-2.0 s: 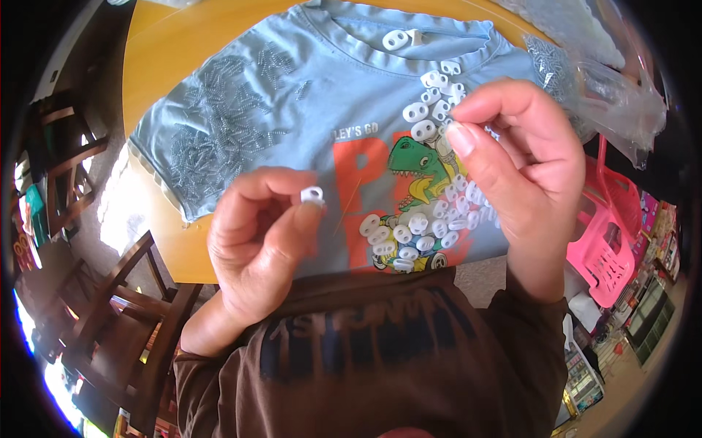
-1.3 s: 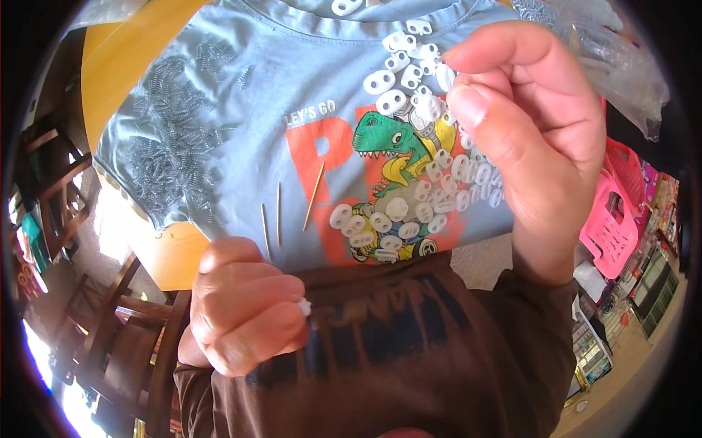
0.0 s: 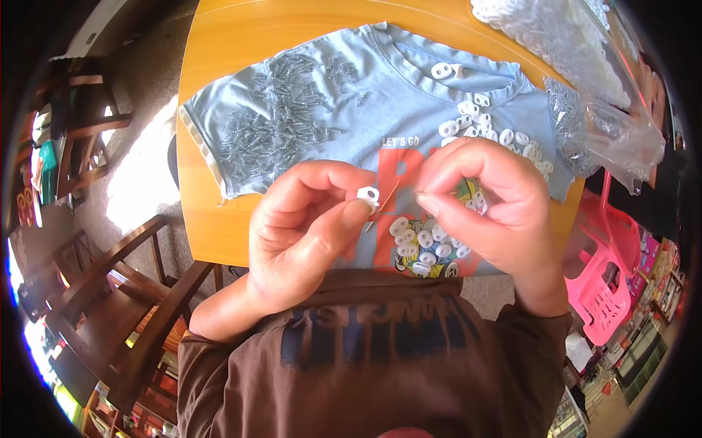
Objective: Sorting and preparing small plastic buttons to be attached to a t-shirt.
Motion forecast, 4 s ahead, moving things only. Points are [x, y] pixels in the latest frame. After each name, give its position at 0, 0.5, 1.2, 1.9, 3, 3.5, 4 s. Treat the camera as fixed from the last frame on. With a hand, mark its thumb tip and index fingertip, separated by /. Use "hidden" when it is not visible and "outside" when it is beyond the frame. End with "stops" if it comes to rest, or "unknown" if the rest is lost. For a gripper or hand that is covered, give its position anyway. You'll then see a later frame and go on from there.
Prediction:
white plastic cord lock insert: [369, 197] [394, 211] [395, 203] [380, 188] [359, 181] [415, 187] [408, 182]
small metal spring: [420, 194] [405, 214] [397, 202] [389, 189] [372, 185] [433, 194] [426, 185]
white oval two-hole cord lock shell: hidden hidden hidden hidden [507, 141] [483, 161] [461, 171]
left hand: [356, 210]/[359, 179] [386, 228]/[386, 198] [379, 219]/[383, 193] [368, 204]/[369, 176] [353, 191]/[350, 166] [408, 208]/[417, 166] [408, 202]/[413, 164]
right hand: [427, 199]/[439, 191] [415, 219]/[425, 207] [410, 211]/[418, 201] [400, 198]/[405, 189] [513, 148]/[517, 136] [509, 161]/[482, 141] [480, 193]/[459, 150]

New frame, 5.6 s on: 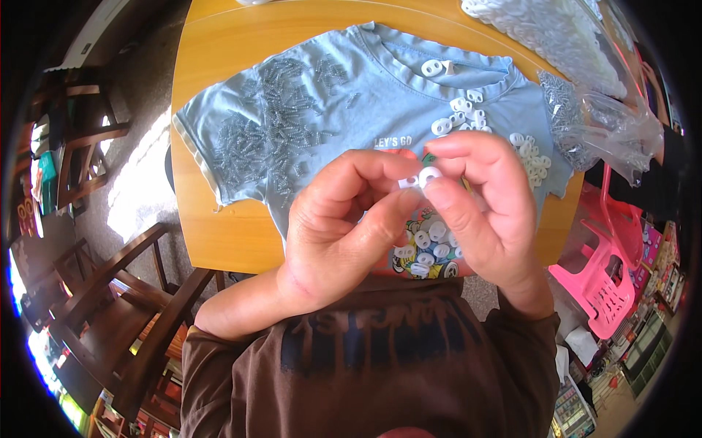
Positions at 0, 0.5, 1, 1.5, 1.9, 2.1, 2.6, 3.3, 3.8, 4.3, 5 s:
white plastic cord lock insert: [408, 183] [414, 186] [421, 199] [429, 225] [429, 226] [429, 228] [423, 221] [410, 208] [426, 223] [430, 235] [431, 232]
white oval two-hole cord lock shell: [430, 176] [429, 179] [439, 192] [438, 213] [435, 215] [435, 218] [431, 209] [414, 202] [430, 212] [433, 228] [433, 223]
left hand: [403, 199]/[410, 171] [407, 208]/[413, 162] [406, 225]/[418, 162] [414, 244]/[420, 186] [416, 250]/[414, 203] [417, 249]/[414, 204] [407, 241]/[406, 194] [403, 227]/[403, 181] [406, 242]/[413, 188] [414, 256]/[406, 219] [414, 240]/[411, 213]
right hand: [439, 186]/[428, 158] [438, 189]/[437, 166] [421, 220]/[435, 164] [431, 245]/[426, 181] [441, 243]/[427, 187] [444, 239]/[428, 189] [438, 221]/[423, 182] [425, 210]/[414, 185] [408, 238]/[420, 184] [408, 254]/[422, 213] [417, 252]/[422, 204]

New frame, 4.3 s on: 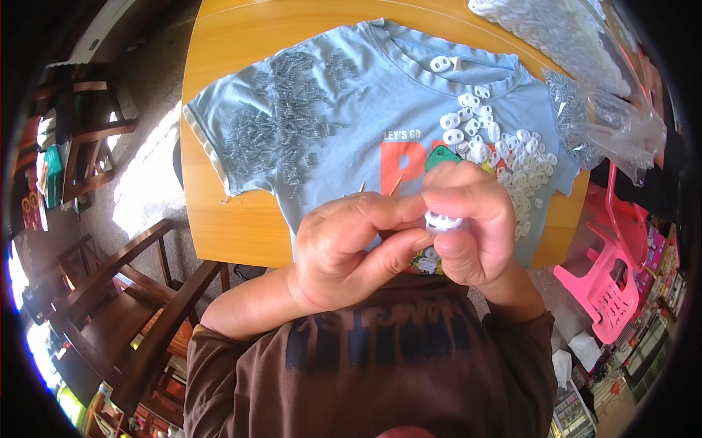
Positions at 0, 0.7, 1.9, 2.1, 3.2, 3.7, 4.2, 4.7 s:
white plastic cord lock insert: hidden hidden hidden hidden hidden hidden [404, 191] [347, 189]
left hand: [423, 249]/[416, 211] [424, 231]/[421, 205] [149, 218]/[140, 217] [129, 220]/[115, 208] [419, 234]/[455, 211] [432, 243]/[460, 216] [386, 209]/[387, 184] [338, 206]/[339, 184]
right hand: [418, 245]/[432, 202] [428, 242]/[432, 193] [551, 149]/[529, 101] [545, 158]/[519, 117] [515, 126]/[492, 107] [501, 128]/[486, 111] [423, 194]/[420, 177] [391, 180]/[396, 169]

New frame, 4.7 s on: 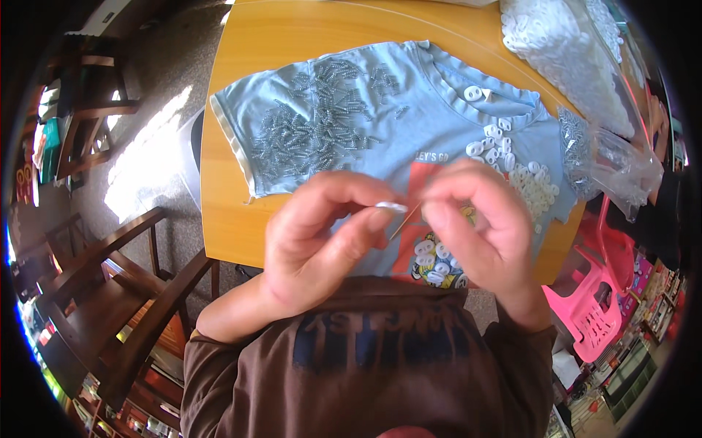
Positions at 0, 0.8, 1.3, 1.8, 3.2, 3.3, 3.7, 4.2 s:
white plastic cord lock insert: [391, 207] [360, 228] [347, 214] [372, 197] [372, 199] [374, 201] [382, 203] [381, 200]
small metal spring: hidden hidden [378, 153] [395, 198] [383, 203] [384, 204] [386, 201] [388, 199]
left hand: [382, 222]/[382, 202] [346, 238]/[346, 222] [337, 223]/[333, 209] [359, 208]/[368, 183] [361, 210]/[365, 190] [359, 210]/[361, 191] [365, 213]/[367, 199] [375, 214]/[370, 194]
right hand: [429, 202]/[436, 193] [391, 148]/[395, 141] [396, 154]/[402, 152] [407, 207]/[412, 201] [400, 209]/[401, 203] [401, 210]/[402, 203] [395, 206]/[403, 200] [398, 203]/[400, 193]

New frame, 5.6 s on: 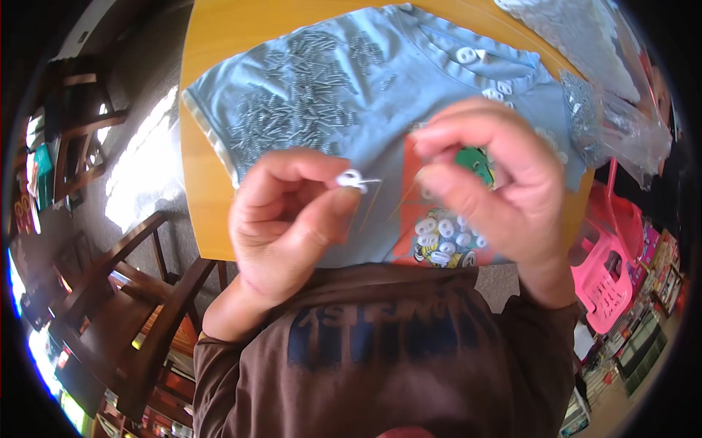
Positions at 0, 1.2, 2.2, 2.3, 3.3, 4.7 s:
white plastic cord lock insert: [351, 181] [400, 174] [416, 163] [417, 163] [420, 166] [446, 185]
small metal spring: [371, 181] [420, 180] [436, 166] [436, 167] [435, 168] hidden
white oval two-hole cord lock shell: hidden [484, 138] [446, 158] [447, 157] [451, 163] [452, 173]
left hand: [343, 196]/[332, 167] [389, 192]/[384, 159] [408, 183]/[406, 154] [407, 183]/[405, 154] [419, 185]/[407, 161] [424, 206]/[431, 145]
right hand: [441, 170]/[436, 143] [499, 148]/[476, 115] [461, 169]/[439, 144] [462, 170]/[439, 145] [461, 170]/[449, 143] [440, 201]/[437, 134]

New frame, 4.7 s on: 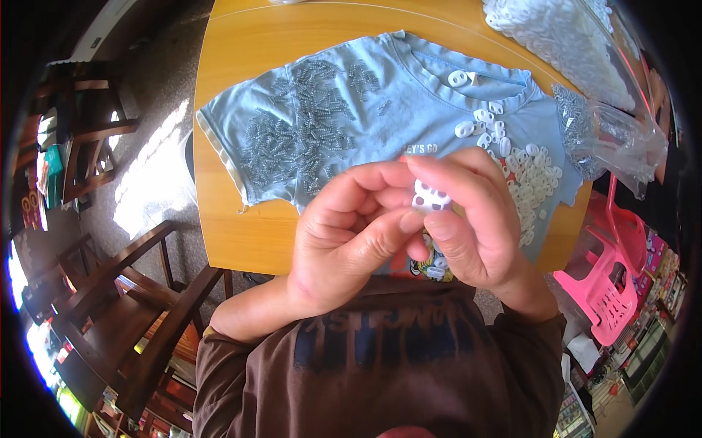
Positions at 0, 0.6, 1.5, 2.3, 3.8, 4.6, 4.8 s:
white plastic cord lock insert: [427, 203] [433, 218] [439, 228] hidden hidden hidden hidden
white oval two-hole cord lock shell: [432, 192] [437, 209] [443, 219] [169, 234] hidden hidden hidden
left hand: [408, 222]/[415, 167] [417, 238]/[423, 203] [424, 242]/[430, 207] [162, 250]/[154, 230] [341, 152]/[362, 129] [471, 127]/[480, 113] [491, 126]/[491, 123]
right hand: [421, 218]/[415, 158] [433, 236]/[417, 184] [450, 243]/[429, 188] [400, 204]/[386, 183] [525, 113]/[532, 103] [516, 126]/[527, 115] [518, 141]/[517, 116]

